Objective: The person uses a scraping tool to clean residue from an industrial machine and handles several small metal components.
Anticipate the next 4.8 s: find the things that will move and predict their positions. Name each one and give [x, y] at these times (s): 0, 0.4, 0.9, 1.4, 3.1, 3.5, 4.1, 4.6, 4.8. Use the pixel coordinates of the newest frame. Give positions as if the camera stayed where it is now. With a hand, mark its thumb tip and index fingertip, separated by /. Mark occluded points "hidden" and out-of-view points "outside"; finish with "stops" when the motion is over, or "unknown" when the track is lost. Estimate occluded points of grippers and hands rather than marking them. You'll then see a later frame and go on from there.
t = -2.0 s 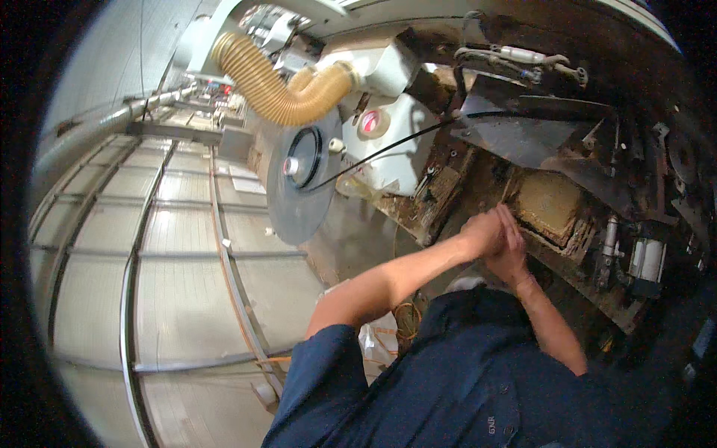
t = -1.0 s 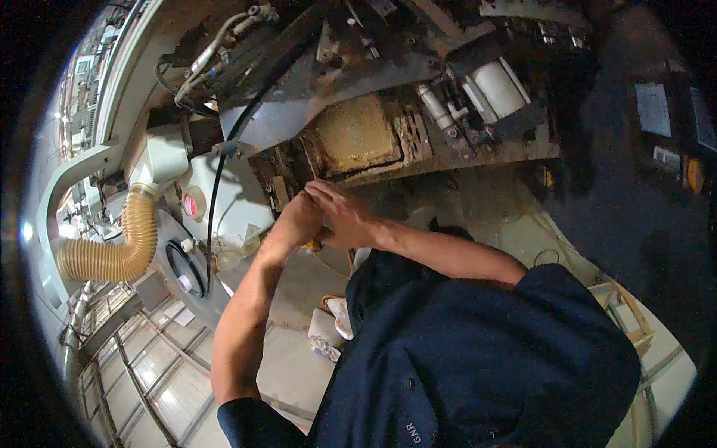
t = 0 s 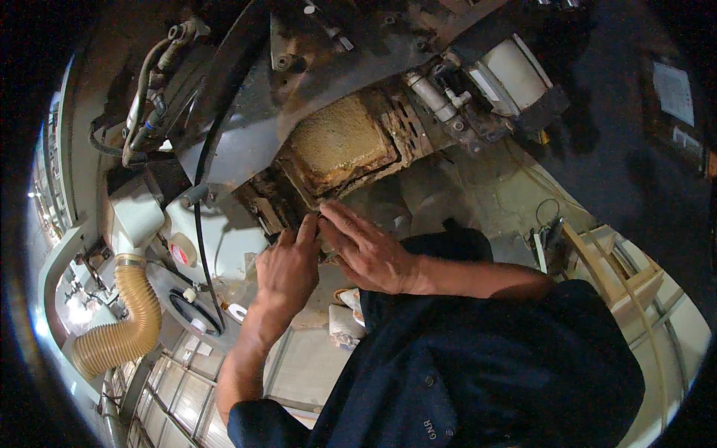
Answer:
yellow and black utility knife: hidden hidden hidden hidden [303, 229] [303, 260] [306, 231] [305, 239] [284, 232]
left hand: [313, 248]/[308, 219] [307, 230]/[309, 208] [300, 228]/[300, 212] [294, 237]/[292, 221] [293, 244]/[287, 232] [305, 240]/[313, 242] [318, 246]/[315, 249] [314, 247]/[306, 234] [279, 245]/[275, 233]
right hand: [341, 257]/[325, 221] [336, 247]/[325, 207] [327, 245]/[317, 208] [321, 251]/[308, 217] [321, 247]/[303, 218] [335, 246]/[310, 225] [340, 243]/[317, 225] [357, 198]/[352, 192] [358, 208]/[353, 201]

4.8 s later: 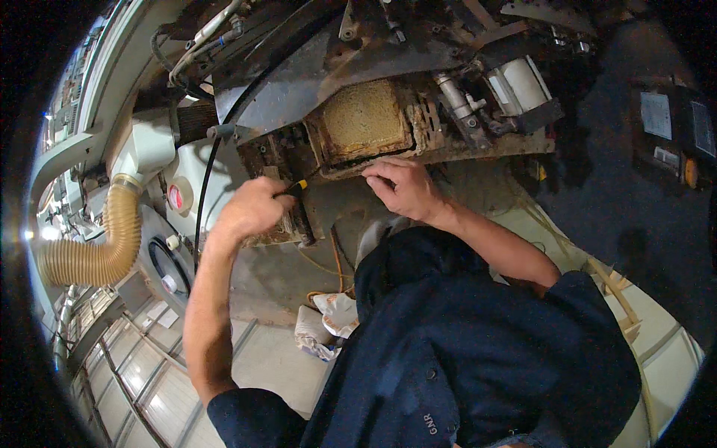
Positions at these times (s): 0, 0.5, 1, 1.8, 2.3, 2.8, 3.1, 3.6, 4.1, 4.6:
yellow and black utility knife: [295, 188] [305, 169] [322, 190] [331, 181] [333, 195] [345, 188] [352, 195] [373, 194] [333, 216] [338, 217]
left hand: [287, 197]/[284, 188] [294, 182]/[298, 169] [318, 210]/[313, 181] [332, 204]/[323, 179] [329, 210]/[322, 193] [335, 182]/[349, 183] [340, 187]/[356, 187] [367, 189]/[380, 179] [322, 211]/[333, 200] [329, 196]/[346, 188]
right hand: [371, 180]/[368, 173] [373, 171]/[370, 164] [367, 147]/[366, 140] [358, 134]/[357, 128] [359, 136]/[360, 134] [361, 133]/[363, 134] [366, 135]/[364, 128] [380, 133]/[376, 128] [388, 179]/[384, 162] [353, 213]/[336, 187]

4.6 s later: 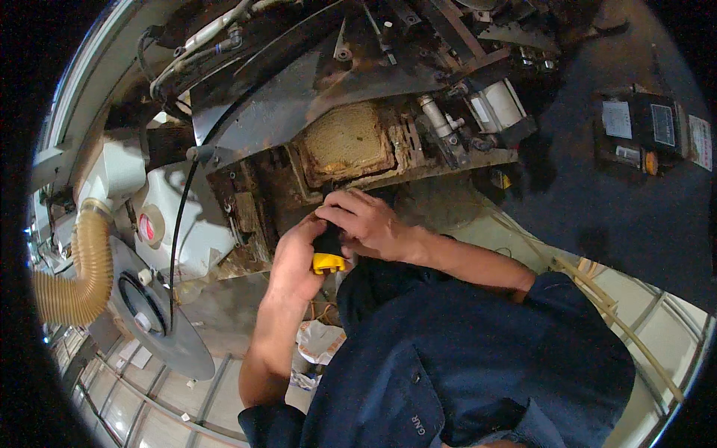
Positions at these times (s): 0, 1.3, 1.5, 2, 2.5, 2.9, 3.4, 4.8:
yellow and black utility knife: [328, 241] [398, 200] [408, 197] [401, 198] [395, 187] [400, 194] [401, 188] [334, 237]
left hand: [319, 220]/[333, 211] [416, 215]/[408, 167] [430, 200]/[415, 163] [423, 211]/[417, 175] [332, 172]/[329, 164] [321, 174]/[315, 169] [202, 49]/[198, 45] [338, 246]/[339, 234]
right hand: [341, 236]/[325, 211] [383, 215]/[381, 196] [395, 214]/[391, 196] [405, 222]/[395, 196] [399, 205]/[386, 172] [404, 205]/[391, 176] [396, 200]/[388, 173] [379, 253]/[362, 234]

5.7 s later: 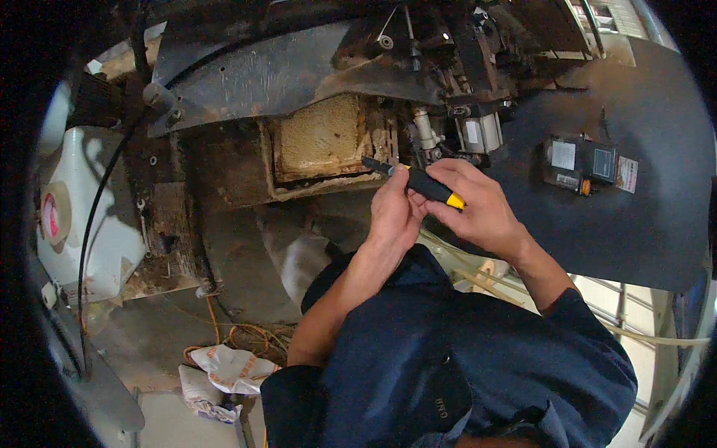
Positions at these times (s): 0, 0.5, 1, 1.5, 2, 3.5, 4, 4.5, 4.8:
yellow and black utility knife: [425, 185] [408, 161] [401, 153] [402, 145] [404, 123] [397, 137] [365, 160] [390, 183] [365, 152]
left hand: [398, 166]/[414, 171] [387, 151]/[408, 149] [385, 141]/[405, 141] [388, 128]/[408, 130] [392, 106]/[409, 105] [393, 130]/[405, 134] [365, 158]/[373, 160] [390, 183]/[393, 182] [381, 167]/[381, 147]
right hand: [434, 203]/[434, 171] [414, 171]/[413, 147] [409, 166]/[406, 142] [407, 156]/[408, 132] [407, 139]/[409, 114] [407, 161]/[416, 137] [387, 191]/[393, 162] [400, 215]/[413, 182] [395, 218]/[417, 172]

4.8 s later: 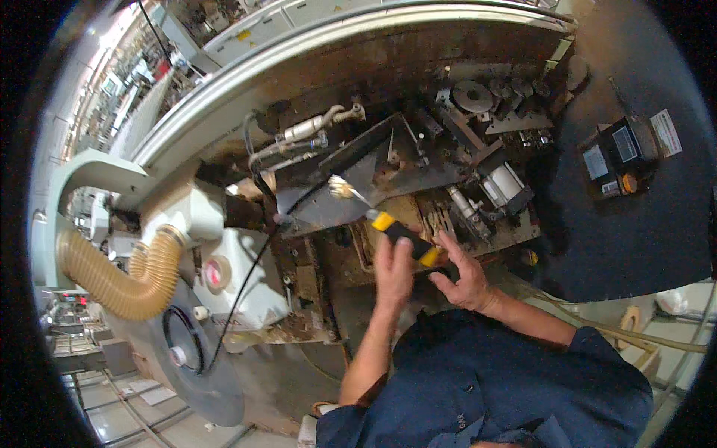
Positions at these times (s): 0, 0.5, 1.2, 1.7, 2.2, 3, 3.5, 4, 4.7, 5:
yellow and black utility knife: [395, 232] [212, 69] [190, 83] [209, 95] [287, 305] [371, 317] [385, 307] [425, 273] [426, 259] [427, 257]
left hand: [406, 239]/[408, 226] [208, 73]/[203, 60] [199, 87]/[196, 78] [209, 112]/[202, 98] [295, 307]/[302, 304] [364, 318]/[369, 309] [377, 315]/[378, 299] [425, 282]/[421, 267] [427, 262]/[429, 257] [429, 262]/[434, 259]
right hand: [438, 272]/[444, 236] [441, 271]/[447, 242] [445, 234]/[446, 220] [371, 167]/[368, 153] [458, 269]/[456, 261] [454, 310]/[452, 304] [437, 316]/[435, 309] [450, 292]/[444, 279] [447, 283]/[430, 258] [450, 278]/[433, 256]

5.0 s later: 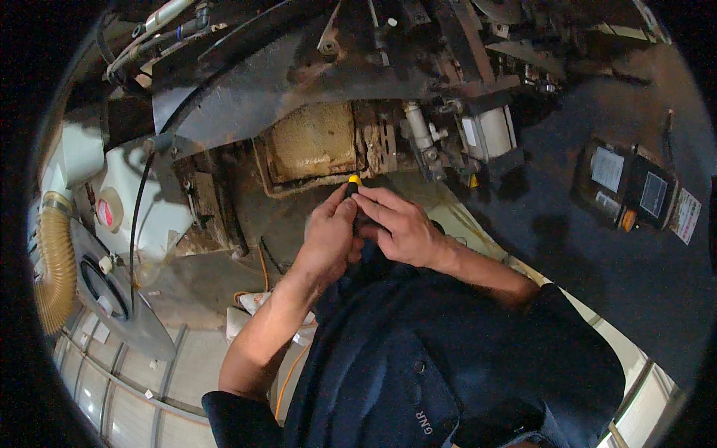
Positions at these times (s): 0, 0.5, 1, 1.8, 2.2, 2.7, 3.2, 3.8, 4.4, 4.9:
yellow and black utility knife: [351, 192] [344, 186] [342, 184] [336, 177] [330, 176] [325, 176] [321, 178] [304, 194] [322, 200] [303, 190]
left hand: [352, 200]/[359, 190] [338, 196]/[344, 190] [344, 187]/[344, 199] [331, 187]/[327, 202] [326, 183]/[326, 186] [313, 186]/[315, 182] [321, 188]/[317, 188] [299, 222]/[311, 179] [325, 229]/[321, 190] [300, 215]/[309, 178]
right hand: [377, 224]/[358, 194] [356, 232]/[351, 200] [348, 245]/[344, 212] [335, 227]/[336, 188] [327, 232]/[331, 185] [318, 225]/[329, 171] [317, 219]/[325, 173] [321, 233]/[327, 186] [339, 230]/[333, 193] [324, 222]/[316, 185]

